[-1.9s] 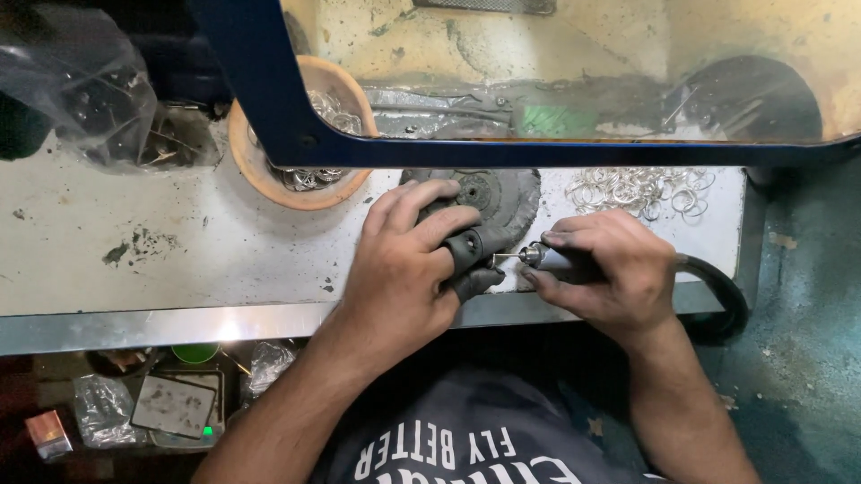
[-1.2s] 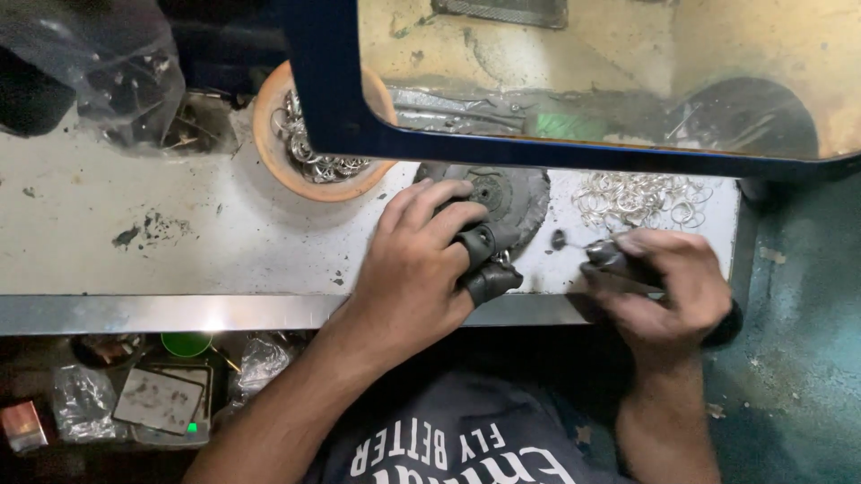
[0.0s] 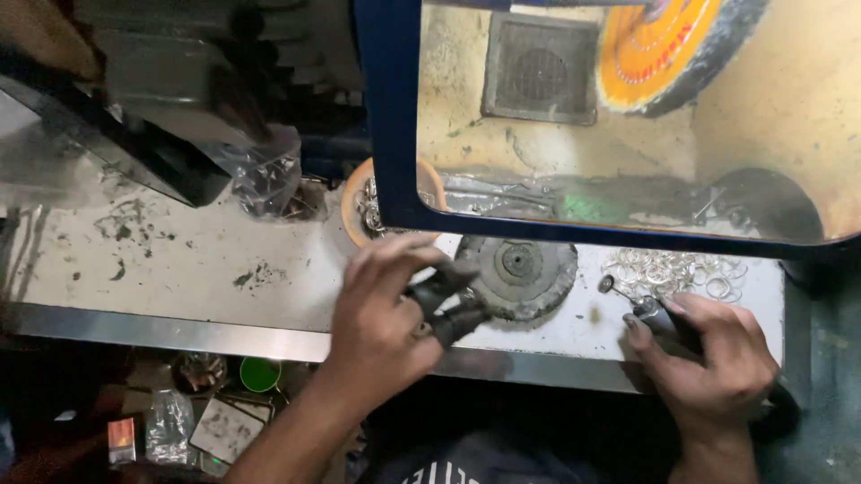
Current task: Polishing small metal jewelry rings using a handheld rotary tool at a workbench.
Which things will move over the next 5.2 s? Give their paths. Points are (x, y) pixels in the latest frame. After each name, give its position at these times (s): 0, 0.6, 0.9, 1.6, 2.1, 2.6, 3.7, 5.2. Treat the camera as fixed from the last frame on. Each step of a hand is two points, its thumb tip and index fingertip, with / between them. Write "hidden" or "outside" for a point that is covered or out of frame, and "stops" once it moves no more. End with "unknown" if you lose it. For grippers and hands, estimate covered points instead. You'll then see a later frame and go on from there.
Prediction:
handheld rotary tool: (665, 324) (681, 331) (738, 356) (791, 306) (785, 274) (768, 276) (557, 277) (769, 358)
small silver ring: (471, 294) hidden hidden hidden hidden hidden hidden (545, 272)
left hand: (474, 325)/(444, 278) (480, 344)/(479, 316) (532, 356)/(530, 328) (526, 356)/(520, 328) (527, 350)/(527, 323) (536, 354)/(538, 325) (524, 348)/(525, 318) (529, 351)/(530, 306)
right hand: (631, 322)/(672, 302) (646, 325)/(682, 308) (690, 345)/(736, 325) (774, 303)/(803, 283) (759, 270)/(779, 254) (728, 275)/(763, 245) (560, 288)/(541, 242) (757, 360)/(774, 314)

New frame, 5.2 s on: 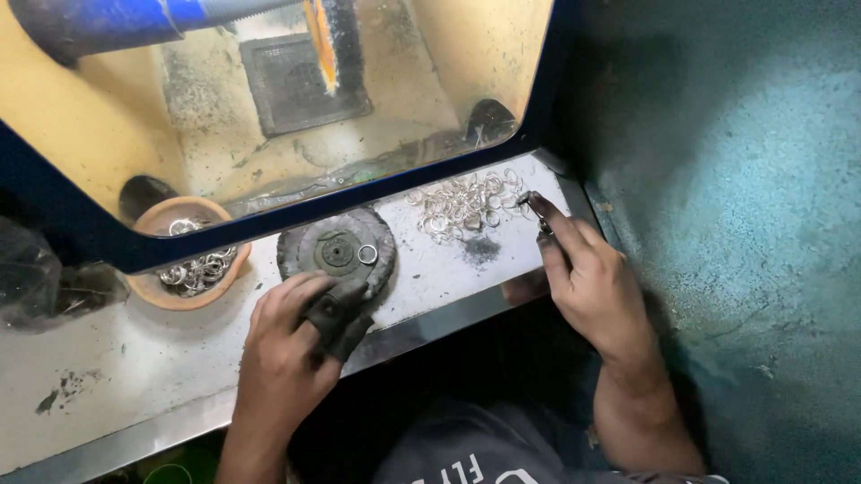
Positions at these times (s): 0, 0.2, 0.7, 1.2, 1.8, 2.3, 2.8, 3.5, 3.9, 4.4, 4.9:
handheld rotary tool: (554, 242) (565, 229) (523, 192) (526, 186) (388, 240) (375, 252) (395, 246) (372, 152) (373, 149) (424, 143) (402, 146)
small silver ring: (367, 254) (367, 254) (367, 254) (367, 254) (367, 254) (367, 271) (366, 289) stops
left hand: (366, 327)/(344, 287) (365, 319)/(353, 285) (365, 323)/(348, 293) (368, 325)/(350, 284) (368, 334)/(355, 301) (359, 324)/(335, 289) (369, 311)/(343, 291) (364, 314)/(341, 303) (347, 323)/(342, 296) (362, 316)/(345, 292) (370, 315)/(346, 288)
right hand: (547, 247)/(545, 207) (544, 229)/(567, 185) (505, 200)/(511, 155) (518, 191)/(512, 136) (373, 255)/(381, 228) (365, 277)/(352, 218) (374, 289)/(395, 217) (352, 192)/(334, 98) (354, 186)/(333, 96) (417, 171)/(399, 79) (372, 184)/(368, 87)

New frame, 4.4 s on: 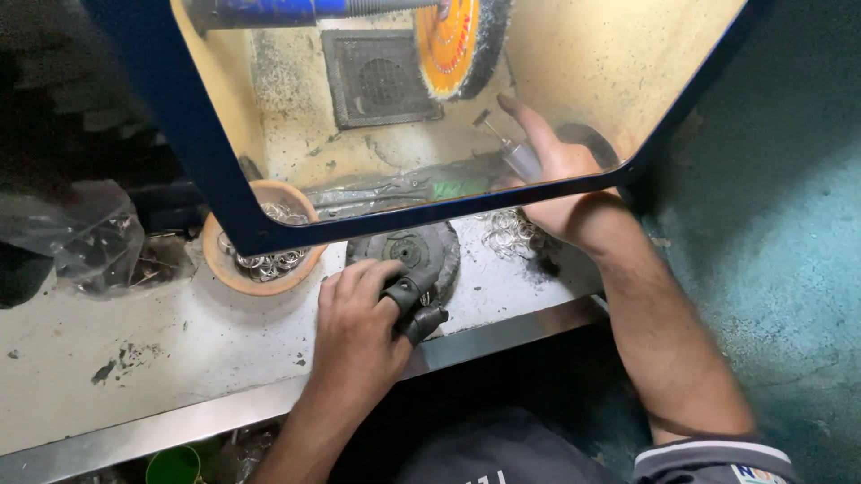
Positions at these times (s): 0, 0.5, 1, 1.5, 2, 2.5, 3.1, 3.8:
handheld rotary tool: (522, 161) (498, 161) (476, 159) (482, 152) (501, 145) (492, 153) (474, 173) (523, 221)
green polishing compound bar: (460, 187) (460, 187) (460, 187) (452, 169) (459, 168) (456, 168) (440, 184) (440, 184)
left hand: (426, 322)/(410, 296) (433, 323)/(411, 292) (435, 321)/(407, 296) (432, 321)/(410, 294) (436, 321)/(401, 312) (436, 320)/(405, 303) (440, 324)/(412, 289) (440, 321)/(414, 285)
right hand: (513, 188)/(505, 95) (464, 195)/(471, 98) (453, 193)/(438, 108) (450, 179)/(451, 103) (513, 175)/(488, 67) (458, 175)/(485, 68) (457, 198)/(448, 100) (516, 224)/(502, 173)

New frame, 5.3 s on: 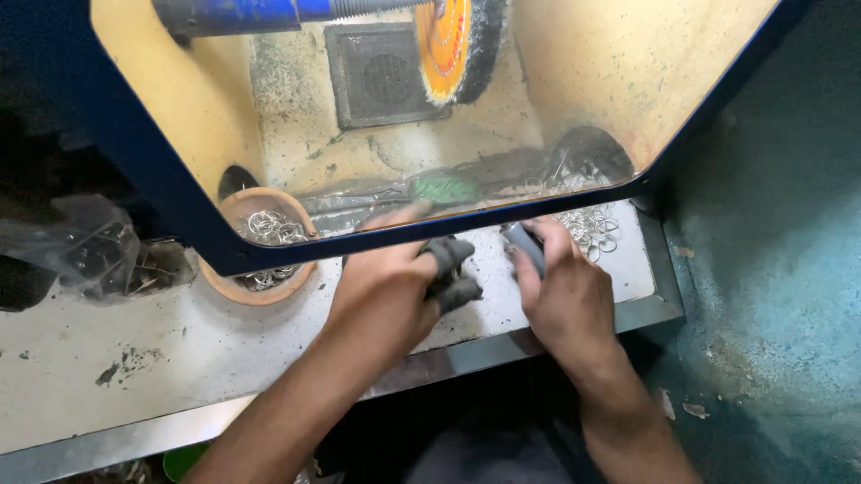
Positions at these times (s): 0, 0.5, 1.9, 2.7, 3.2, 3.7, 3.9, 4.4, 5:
handheld rotary tool: (526, 247) (491, 264) (495, 305) (496, 300) (490, 300) stops
left hand: (469, 287)/(453, 258) (446, 319)/(434, 281) (445, 322)/(435, 288) stops
right hand: (516, 254)/(531, 232) (449, 306)/(491, 240) (467, 321)/(482, 286) (469, 316)/(485, 283) (464, 318)/(477, 285) stops

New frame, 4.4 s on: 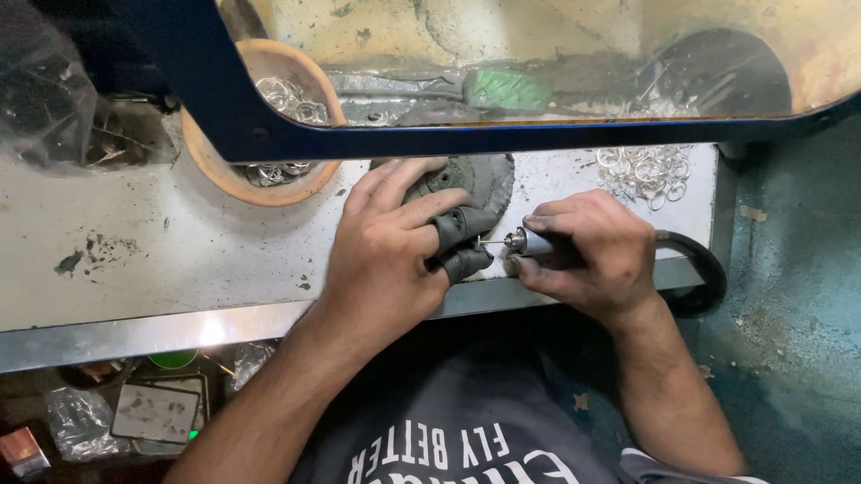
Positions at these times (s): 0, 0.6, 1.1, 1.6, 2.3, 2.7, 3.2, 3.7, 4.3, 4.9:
left hand: (483, 255)/(482, 222) (488, 256)/(489, 218) (486, 254)/(482, 223) (473, 250)/(454, 243) (486, 256)/(483, 225) stops

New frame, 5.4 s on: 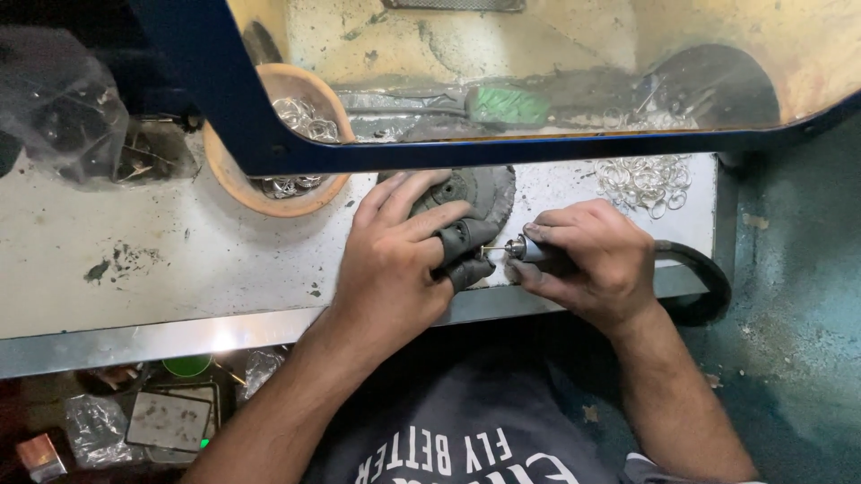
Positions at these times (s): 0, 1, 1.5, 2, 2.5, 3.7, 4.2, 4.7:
handheld rotary tool: (542, 253) (596, 237) (592, 234) (597, 239) (598, 242) stops
small silver ring: (483, 253) (483, 249) (483, 247) (479, 262) (426, 200) hidden hidden hidden
left hand: (482, 261)/(489, 231) (478, 255)/(477, 253) (492, 253)/(474, 229) (502, 284)/(470, 232) (421, 220)/(454, 199) (275, 179)/(235, 149) (321, 226)/(299, 206) (301, 233)/(269, 178)
right hand: (511, 266)/(529, 232) (561, 239)/(598, 218) (563, 239)/(600, 216) (564, 244)/(598, 219) (567, 247)/(598, 221) (564, 255)/(599, 221) (565, 255)/(601, 217) (572, 252)/(601, 222)

